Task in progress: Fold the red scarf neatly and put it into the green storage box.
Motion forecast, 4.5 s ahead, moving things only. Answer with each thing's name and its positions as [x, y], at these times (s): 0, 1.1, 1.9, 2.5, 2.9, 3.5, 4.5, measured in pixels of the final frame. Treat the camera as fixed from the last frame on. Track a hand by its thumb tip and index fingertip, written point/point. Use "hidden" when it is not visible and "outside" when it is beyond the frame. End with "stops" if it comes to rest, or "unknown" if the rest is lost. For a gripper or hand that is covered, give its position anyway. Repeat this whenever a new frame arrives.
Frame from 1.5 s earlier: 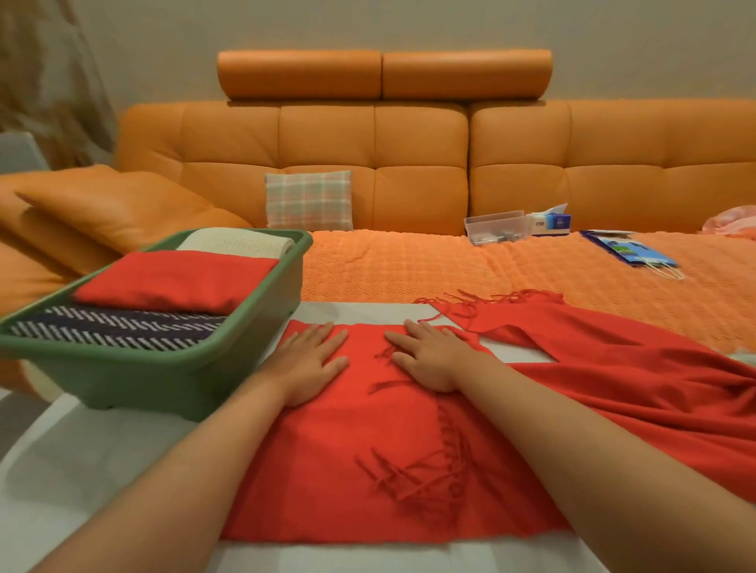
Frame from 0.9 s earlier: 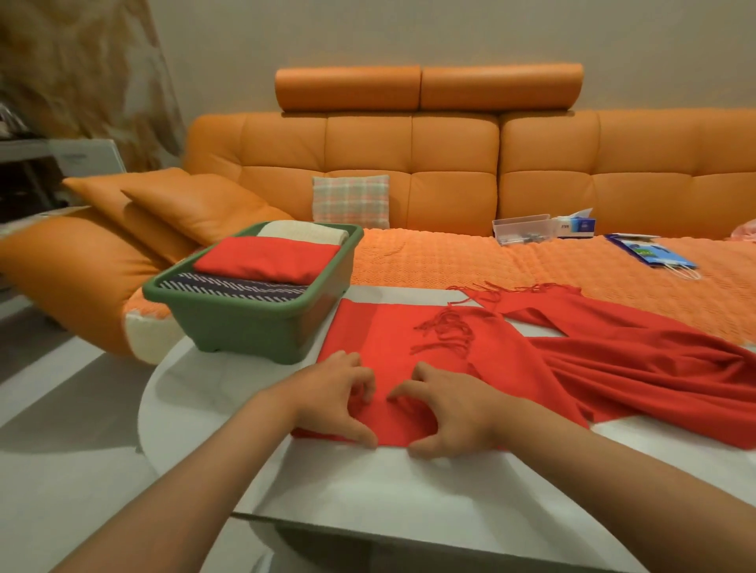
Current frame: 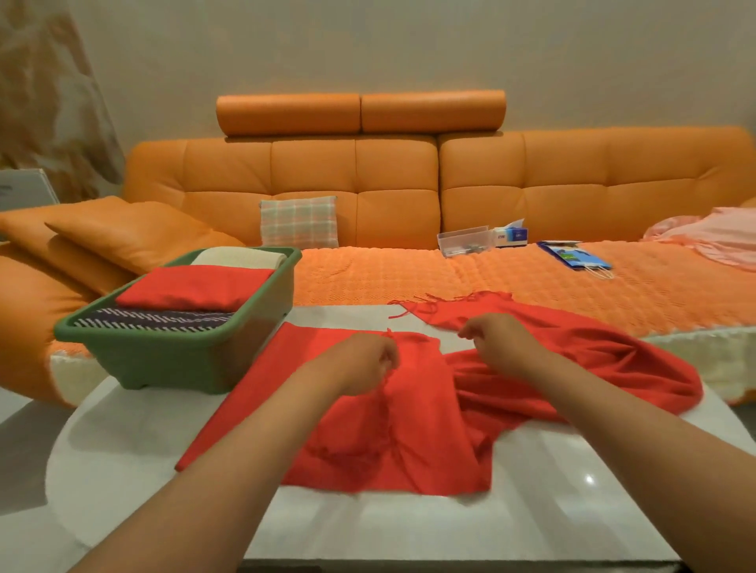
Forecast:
red fringed scarf: [437, 390] [445, 387] [448, 381] [451, 362] [467, 385] [460, 375] [466, 400]
left hand: [384, 360]/[396, 369] [418, 335]/[415, 320] [437, 350]/[425, 327] [524, 423]/[503, 401] [590, 444]/[597, 454] [543, 462]/[541, 415] [444, 359]/[436, 334]
right hand: [484, 336]/[461, 333] [495, 327]/[479, 309] [492, 337]/[474, 321] [531, 404]/[528, 407] [620, 415]/[623, 418] [547, 392]/[554, 378] [500, 344]/[504, 324]

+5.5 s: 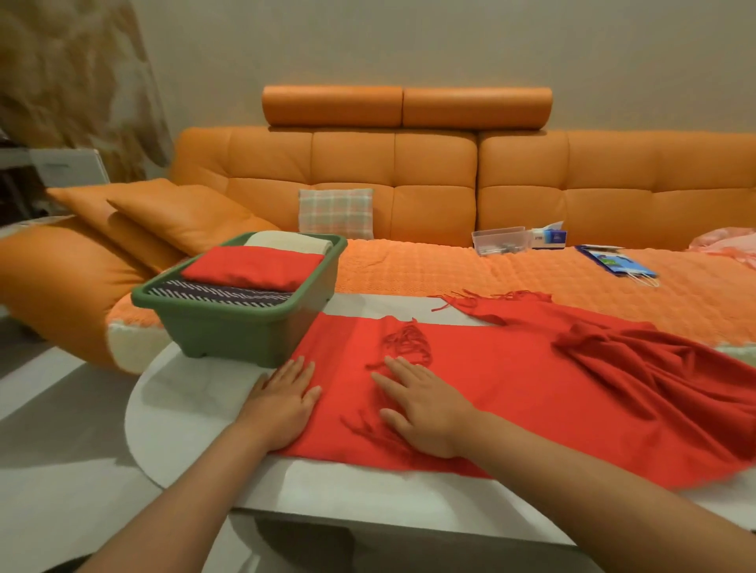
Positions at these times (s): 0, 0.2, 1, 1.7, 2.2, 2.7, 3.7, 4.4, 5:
red fringed scarf: [508, 378] [508, 382] [574, 419] [584, 400] [581, 388] [553, 393] [519, 391] [481, 353] [509, 358]
left hand: [316, 384]/[311, 357] [296, 388]/[289, 371] [495, 334]/[479, 344] [488, 394]/[490, 362] [498, 428]/[485, 400] [458, 342]/[460, 328] [395, 315]/[390, 315] [372, 335]/[369, 314] [335, 420]/[353, 403]
right hand: [380, 408]/[373, 369] [373, 436]/[364, 393] [499, 335]/[484, 344] [587, 387]/[577, 374] [576, 416]/[547, 374] [542, 332]/[541, 334] [452, 351]/[446, 326] [409, 338]/[409, 313] [447, 415]/[402, 382]

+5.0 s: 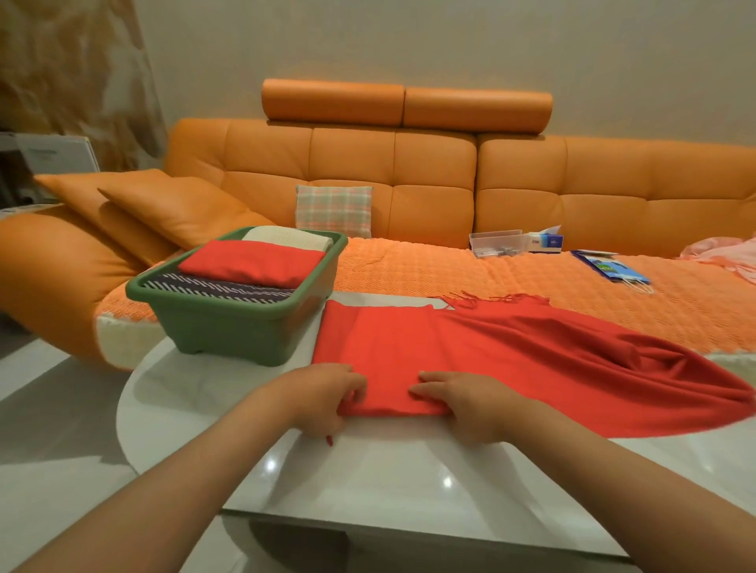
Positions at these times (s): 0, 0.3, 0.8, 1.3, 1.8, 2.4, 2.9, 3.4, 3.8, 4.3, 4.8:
red fringed scarf: [514, 360] [496, 366] [479, 362] [478, 364] [491, 370] [477, 394] [485, 372] [511, 379] [496, 381] [496, 380] [502, 388]
left hand: [337, 419]/[355, 403] [271, 432]/[287, 410] [464, 417]/[456, 407] [528, 422]/[548, 414] [564, 415]/[583, 428] [528, 368]/[518, 339] [658, 438]/[656, 406] [703, 465]/[709, 466] [576, 413]/[588, 406] [463, 388]/[475, 373] [300, 386]/[285, 372]
right hand: [450, 416]/[405, 382] [409, 416]/[373, 403] [523, 446]/[473, 376] [627, 400]/[609, 397] [612, 390]/[597, 396] [556, 359]/[557, 333] [696, 421]/[661, 406] [754, 416]/[724, 419] [620, 420]/[594, 405] [513, 396]/[508, 377] [401, 407]/[399, 375]

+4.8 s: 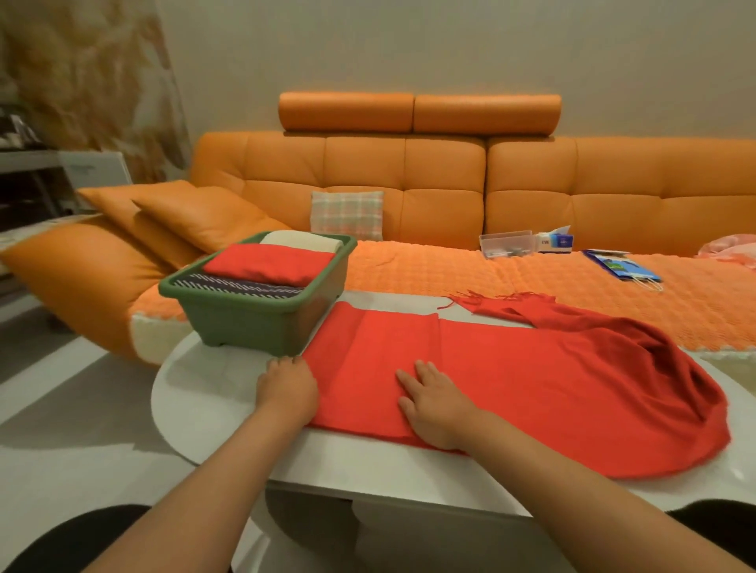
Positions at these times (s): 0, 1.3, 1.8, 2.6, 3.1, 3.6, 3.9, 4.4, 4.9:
red fringed scarf: [496, 378] [586, 403] [580, 392] [555, 393] [536, 387] [542, 387] [548, 388] [559, 380] [556, 394]
left hand: [310, 375]/[296, 363] [578, 375]/[587, 380] [505, 415]/[497, 370] [483, 324]/[483, 311] [431, 315]/[429, 299] [480, 350]/[474, 322] [503, 398]/[504, 361] [507, 457]/[515, 402] [455, 391]/[424, 372]
right hand: [402, 394]/[400, 366] [571, 354]/[568, 362] [617, 373]/[611, 367] [555, 331]/[559, 334] [529, 330]/[539, 327] [547, 346]/[565, 335] [580, 366]/[583, 341] [551, 425]/[545, 387] [505, 349]/[487, 341]

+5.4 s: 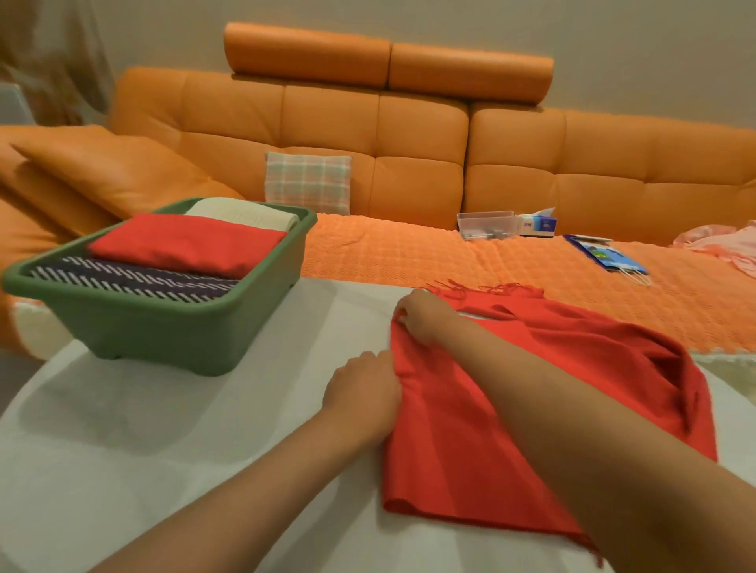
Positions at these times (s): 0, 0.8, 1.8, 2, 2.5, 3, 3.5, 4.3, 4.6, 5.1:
red fringed scarf: [532, 396] [407, 359] [405, 355] [414, 361] [430, 376] [434, 372] [474, 403] [455, 383] [466, 383] [498, 387]
left hand: [390, 364]/[387, 369] [239, 384]/[252, 373] [490, 445]/[492, 411] [489, 436]/[480, 431] [519, 388]/[522, 394] [497, 345]/[505, 349] [544, 359]/[538, 345] [557, 390]/[532, 375] [578, 460]/[549, 396] [427, 424]/[413, 391]
right hand: [403, 313]/[396, 310] [291, 303]/[292, 299] [568, 410]/[533, 387] [587, 393]/[569, 387] [618, 355]/[589, 340] [635, 358]/[619, 360] [606, 357]/[583, 340] [586, 378]/[590, 343] [580, 447]/[571, 398] [453, 417]/[442, 373]

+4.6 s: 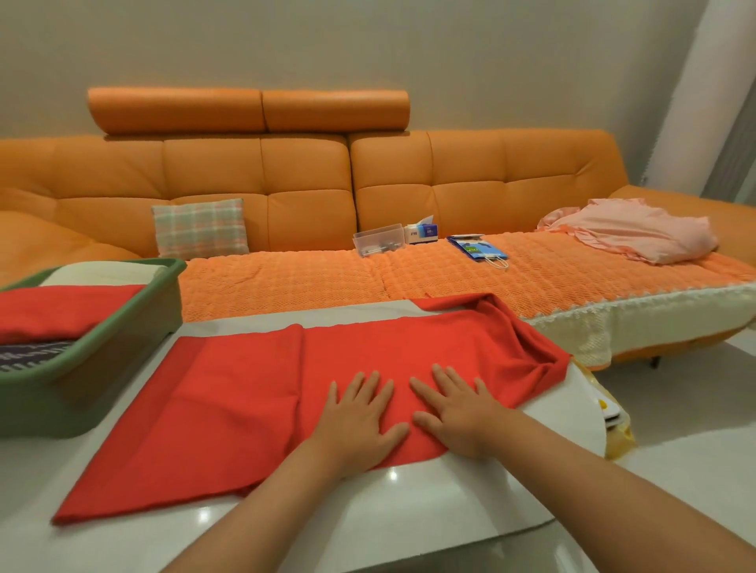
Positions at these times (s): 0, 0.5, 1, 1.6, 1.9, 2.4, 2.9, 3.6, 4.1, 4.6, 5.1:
red fringed scarf: [319, 384] [338, 380] [348, 383] [364, 381] [405, 389] [422, 381] [416, 388] [417, 388] [421, 381] [375, 369] [344, 367]
left hand: [408, 424]/[393, 378] [275, 427]/[272, 402] [140, 432]/[133, 419] [220, 341]/[218, 347] [360, 303]/[360, 306] [357, 403]/[357, 366] [331, 352]/[342, 341] [346, 345]/[335, 329] [317, 334]/[320, 317] [230, 349]/[236, 320] [230, 371]/[232, 347]
right hand: [415, 414]/[412, 375] [296, 415]/[291, 380] [257, 408]/[263, 381] [275, 368]/[281, 339] [382, 313]/[372, 311] [427, 365]/[429, 345] [381, 354]/[389, 337] [401, 339]/[400, 321] [378, 361]/[377, 336] [288, 369]/[298, 334] [250, 378]/[262, 343]

